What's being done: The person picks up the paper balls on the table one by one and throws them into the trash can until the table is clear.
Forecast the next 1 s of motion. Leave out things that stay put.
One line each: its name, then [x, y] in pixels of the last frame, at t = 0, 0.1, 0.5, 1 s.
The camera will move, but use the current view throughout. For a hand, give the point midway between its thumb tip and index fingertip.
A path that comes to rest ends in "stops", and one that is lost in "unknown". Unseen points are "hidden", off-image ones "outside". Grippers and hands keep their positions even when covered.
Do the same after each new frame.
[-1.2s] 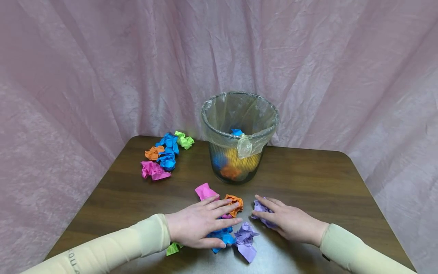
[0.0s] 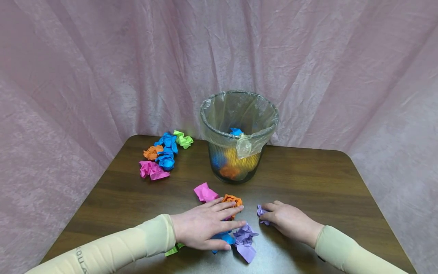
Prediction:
purple paper ball: [264, 215] [264, 214] [265, 215] [280, 195]
right hand: [260, 219] [261, 219] [263, 218] [279, 201]

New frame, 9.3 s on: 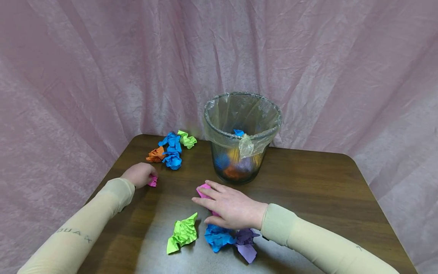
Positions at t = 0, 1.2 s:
pink paper ball: [153, 181] [159, 151]
left hand: [154, 179] [160, 149]
right hand: [197, 210] [194, 194]

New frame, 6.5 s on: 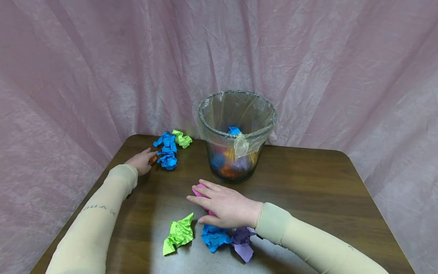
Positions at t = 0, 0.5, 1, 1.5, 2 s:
orange paper ball: [153, 160] [149, 165] [148, 167] [148, 171] [147, 172]
left hand: [152, 159] [149, 163] [150, 165] [148, 168] [149, 172]

